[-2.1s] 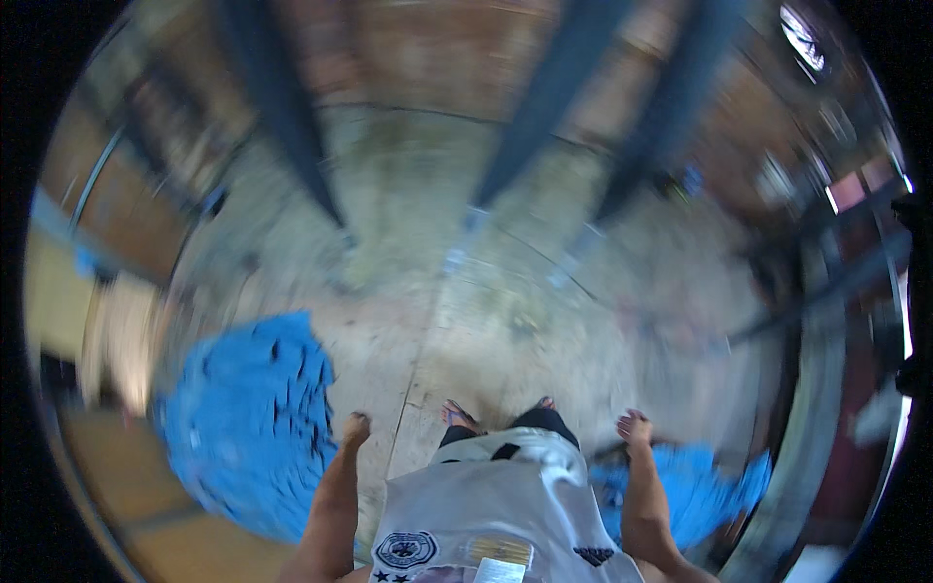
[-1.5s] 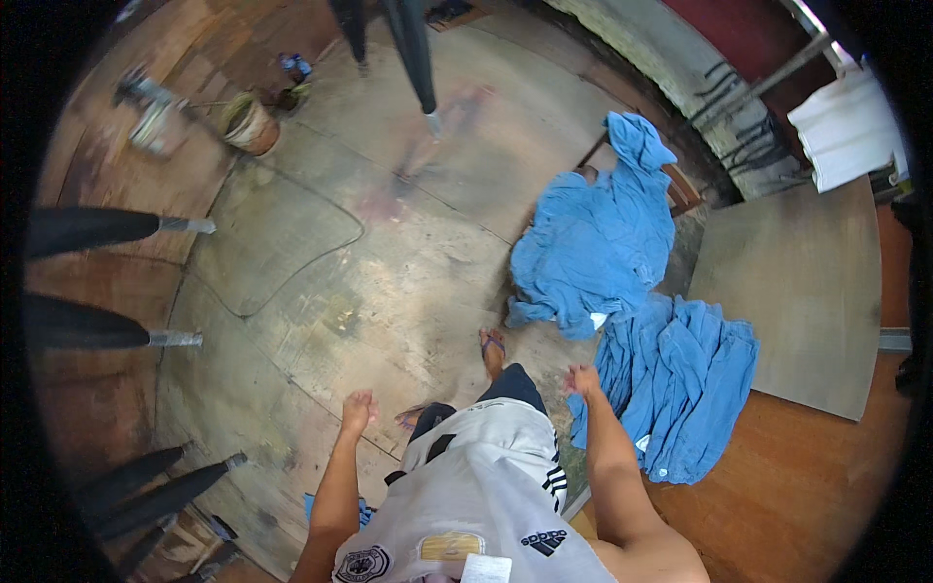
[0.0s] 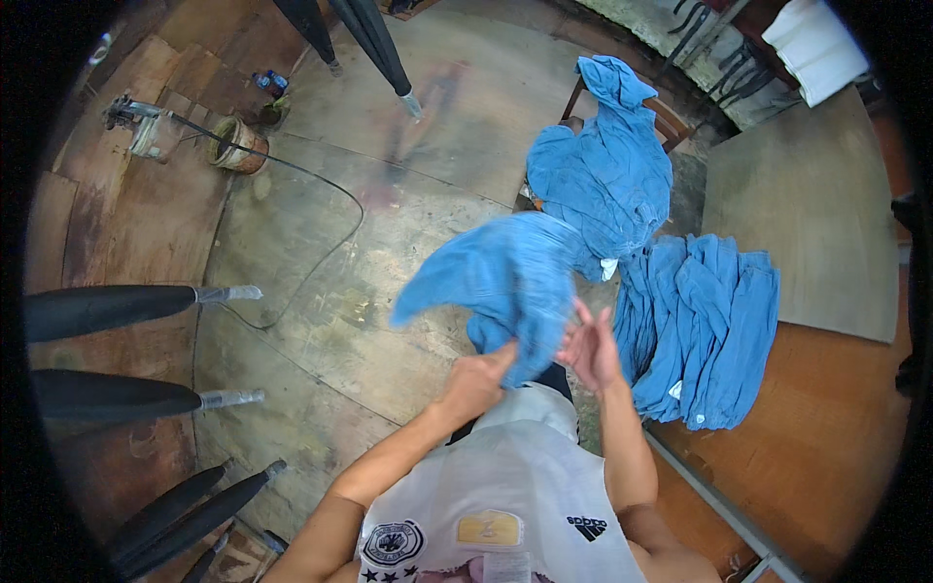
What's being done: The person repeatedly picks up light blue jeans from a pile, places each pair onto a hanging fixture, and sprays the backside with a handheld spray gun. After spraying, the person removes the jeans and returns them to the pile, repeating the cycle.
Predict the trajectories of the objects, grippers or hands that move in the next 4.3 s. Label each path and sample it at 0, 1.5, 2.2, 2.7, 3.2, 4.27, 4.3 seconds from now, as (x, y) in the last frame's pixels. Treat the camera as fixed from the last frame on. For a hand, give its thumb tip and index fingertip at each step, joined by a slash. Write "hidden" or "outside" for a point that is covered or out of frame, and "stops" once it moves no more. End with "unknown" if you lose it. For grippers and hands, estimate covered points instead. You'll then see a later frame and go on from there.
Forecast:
light blue denim garment: (507, 286) (776, 368) (726, 300) hidden hidden hidden hidden
light blue elastic-waist jeans with white pocket: (609, 189) (609, 189) (609, 189) (604, 193) (611, 190) (598, 160) (587, 163)
left hand: (497, 382)/(512, 344) (497, 324)/(489, 320) (513, 410)/(511, 409) (551, 219)/(524, 227) (580, 220)/(568, 226) (602, 206)/(573, 200) (600, 211)/(570, 203)
right hand: (604, 312)/(562, 300) (834, 450)/(836, 436) (639, 273)/(640, 273) (628, 237)/(638, 237) (647, 240)/(638, 247) (667, 196)/(669, 200) (658, 205)/(661, 211)

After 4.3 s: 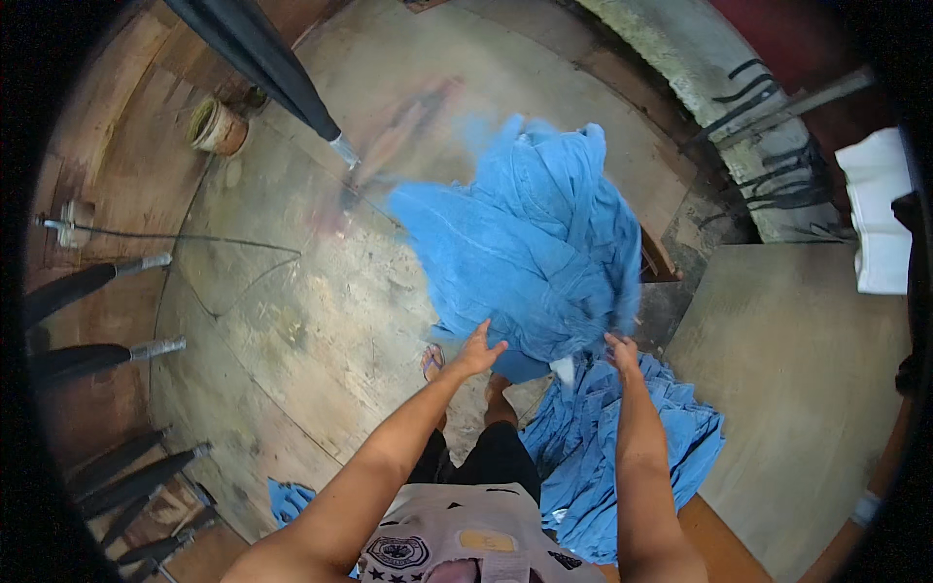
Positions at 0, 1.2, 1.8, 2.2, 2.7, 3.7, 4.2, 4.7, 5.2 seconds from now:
light blue elastic-waist jeans with white pocket: (522, 270) (338, 404) (265, 443) (223, 394) (208, 383) (263, 369) (258, 362) (191, 389) (181, 375)
left hand: (510, 341)/(485, 314) (352, 448)/(356, 434) (237, 449)/(220, 429) (197, 425)/(211, 427) (194, 402)/(207, 407) (237, 381)/(250, 389) (220, 388)/(235, 393) (158, 402)/(169, 406) (171, 410)/(185, 414)
right hand: (603, 333)/(610, 335) (350, 507)/(364, 481) (235, 413)/(235, 399) (197, 342)/(193, 316) (214, 401)/(210, 371) (234, 333)/(241, 330) (248, 314)/(236, 298) (185, 345)/(182, 338) (171, 324)/(175, 322)

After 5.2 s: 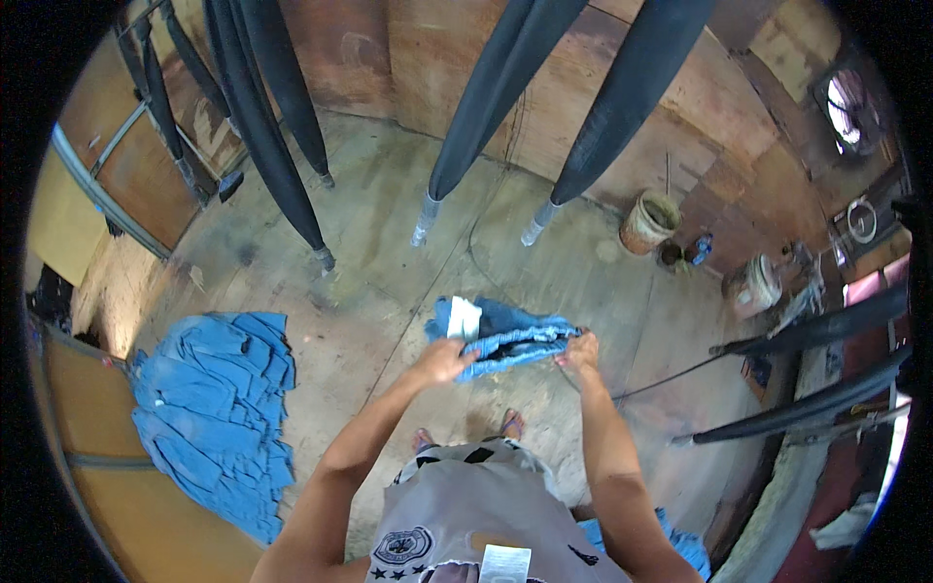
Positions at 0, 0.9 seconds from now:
light blue elastic-waist jeans with white pocket: (503, 338) (525, 384)
left hand: (480, 354)/(461, 356) (555, 353)/(553, 354)
right hand: (570, 333)/(567, 333) (611, 359)/(612, 367)

